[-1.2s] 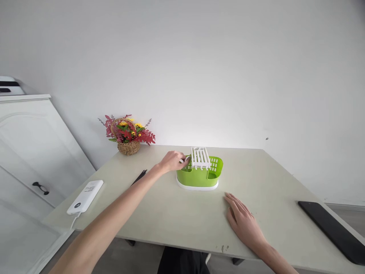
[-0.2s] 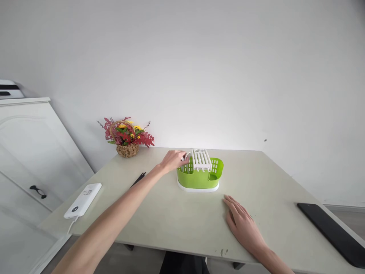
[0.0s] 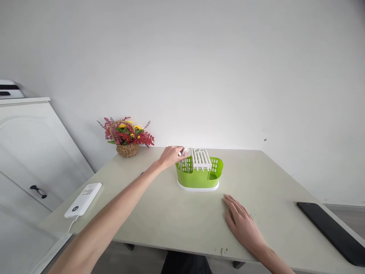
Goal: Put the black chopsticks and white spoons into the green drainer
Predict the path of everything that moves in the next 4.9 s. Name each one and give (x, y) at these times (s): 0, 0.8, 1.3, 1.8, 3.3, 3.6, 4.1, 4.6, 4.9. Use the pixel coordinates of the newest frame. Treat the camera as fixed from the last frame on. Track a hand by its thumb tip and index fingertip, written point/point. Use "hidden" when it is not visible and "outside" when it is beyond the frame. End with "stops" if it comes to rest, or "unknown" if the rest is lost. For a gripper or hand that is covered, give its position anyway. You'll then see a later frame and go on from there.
green drainer: (199, 174) (199, 174) (199, 174) (199, 174) (192, 168) (164, 158) (155, 160) stops
white spoons: (184, 153) (148, 172) (139, 196) (142, 198) (137, 197) stops
white spoon: (186, 151) (153, 168) (148, 194) (157, 189) (151, 186) stops
left hand: (185, 153)/(181, 157) (154, 158)/(148, 164) (151, 184)/(145, 185) (156, 181)/(154, 180) (195, 160)/(195, 151) (163, 151)/(163, 143) (156, 164)/(157, 153) (163, 223)/(171, 224) (123, 212)/(125, 208)

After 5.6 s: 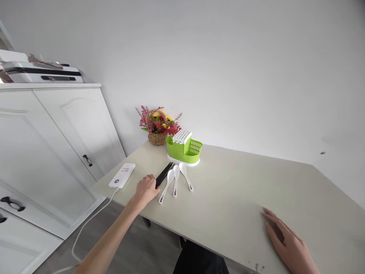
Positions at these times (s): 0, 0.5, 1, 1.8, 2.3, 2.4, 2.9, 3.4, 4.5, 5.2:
white spoons: (172, 182) (172, 182) (172, 182) (172, 182) (172, 182) (172, 182) (177, 176) (177, 175) (181, 170) (241, 197)
white spoon: (186, 176) (186, 176) (186, 176) (186, 176) (186, 176) (186, 176) (189, 176) (187, 176) (184, 171) (245, 198)
pair of black chopsticks: (163, 174) (162, 170) (181, 176) (216, 186) (205, 193) stops
pair of black chopsticks: (164, 174) (163, 170) (182, 176) (218, 187) (208, 199) stops
pair of black chopsticks: (165, 175) (165, 171) (184, 177) (219, 188) (213, 202) stops

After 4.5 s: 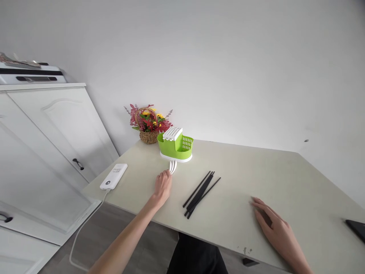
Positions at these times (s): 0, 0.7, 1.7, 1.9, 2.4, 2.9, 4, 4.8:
green drainer: (175, 146) (175, 146) (175, 146) (175, 146) (178, 145) (189, 146) (233, 158) (233, 158)
white spoons: (172, 167) (228, 188) (231, 190) (230, 190) (223, 195) stops
white spoon: (175, 167) (232, 189) (239, 195) (238, 197) (235, 202) stops
left hand: (169, 176)/(170, 176) (222, 198)/(223, 198) (224, 206)/(230, 191) (229, 208)/(228, 191) (178, 139)/(175, 132) (191, 143)/(190, 134) (192, 185)/(190, 188) (191, 195)/(187, 192)

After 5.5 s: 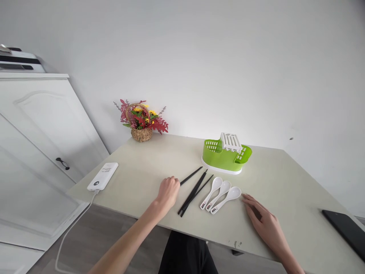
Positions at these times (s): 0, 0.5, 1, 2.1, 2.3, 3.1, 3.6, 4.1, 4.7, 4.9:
pair of black chopsticks: (189, 177) (187, 168) (191, 173) (215, 136) (215, 138) (217, 136) stops
pair of black chopsticks: (193, 193) (193, 193) (193, 193) (193, 193) (193, 193) (193, 193) (195, 179) (191, 174) (183, 178) (181, 180)
left hand: (177, 189)/(177, 189) (175, 181)/(177, 184) (186, 188)/(186, 189) (183, 167)/(184, 173) (183, 167)/(184, 173) (195, 181)/(189, 185) (185, 190)/(189, 188) (186, 189)/(188, 190) unknown
right hand: (247, 208)/(242, 201) (249, 199)/(245, 193) (186, 161)/(188, 165) (214, 119)/(219, 128) (215, 121)/(219, 125) (239, 186)/(236, 188) (243, 201)/(241, 204) stops

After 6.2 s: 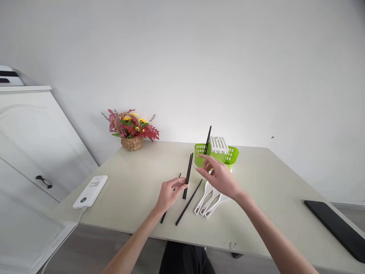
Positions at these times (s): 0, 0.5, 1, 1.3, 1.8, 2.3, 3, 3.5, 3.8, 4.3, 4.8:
pair of black chopsticks: (188, 176) (188, 179) (190, 160) (206, 131) (203, 142) (206, 141) stops
pair of black chopsticks: (189, 202) (189, 202) (189, 202) (189, 202) (189, 202) (189, 202) (179, 205) (181, 189) (179, 178) (176, 181) (171, 185)
left hand: (188, 185)/(188, 182) (189, 190)/(189, 189) (177, 179)/(178, 179) (168, 170)/(169, 175) (172, 175)/(171, 182) (177, 180)/(173, 186) (179, 206)/(177, 205) (176, 194)/(178, 203) (173, 190)/(177, 199) (174, 195)/(180, 195) (169, 198)/(177, 200)
right hand: (198, 168)/(197, 159) (185, 165)/(195, 175) (200, 143)/(203, 150) (213, 114)/(217, 121) (203, 128)/(207, 130) (198, 185)/(194, 187) (189, 191)/(184, 194) (186, 184)/(190, 184) (177, 170)/(180, 175) (170, 174)/(173, 182) (165, 172)/(169, 178)

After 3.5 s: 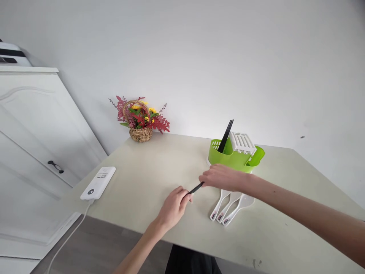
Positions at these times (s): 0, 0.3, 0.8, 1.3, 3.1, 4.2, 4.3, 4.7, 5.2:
white spoon: (239, 208) (239, 208) (239, 208) (239, 208) (239, 208) (239, 213) (239, 214) (239, 218) (251, 192)
pair of black chopsticks: (196, 189) (196, 178) (193, 181) (186, 184) (222, 135) stops
left hand: (190, 193)/(191, 204) (189, 190)/(192, 200) (189, 196)/(196, 196) (184, 198)/(191, 201) (182, 199)/(184, 205) stops
right hand: (202, 184)/(206, 184) (200, 170)/(201, 175) (190, 174)/(192, 184) (185, 172)/(188, 178) (241, 175)/(242, 177) (254, 214)/(248, 211) (254, 214)/(248, 211) (254, 223)/(253, 225) (264, 195)/(270, 209)

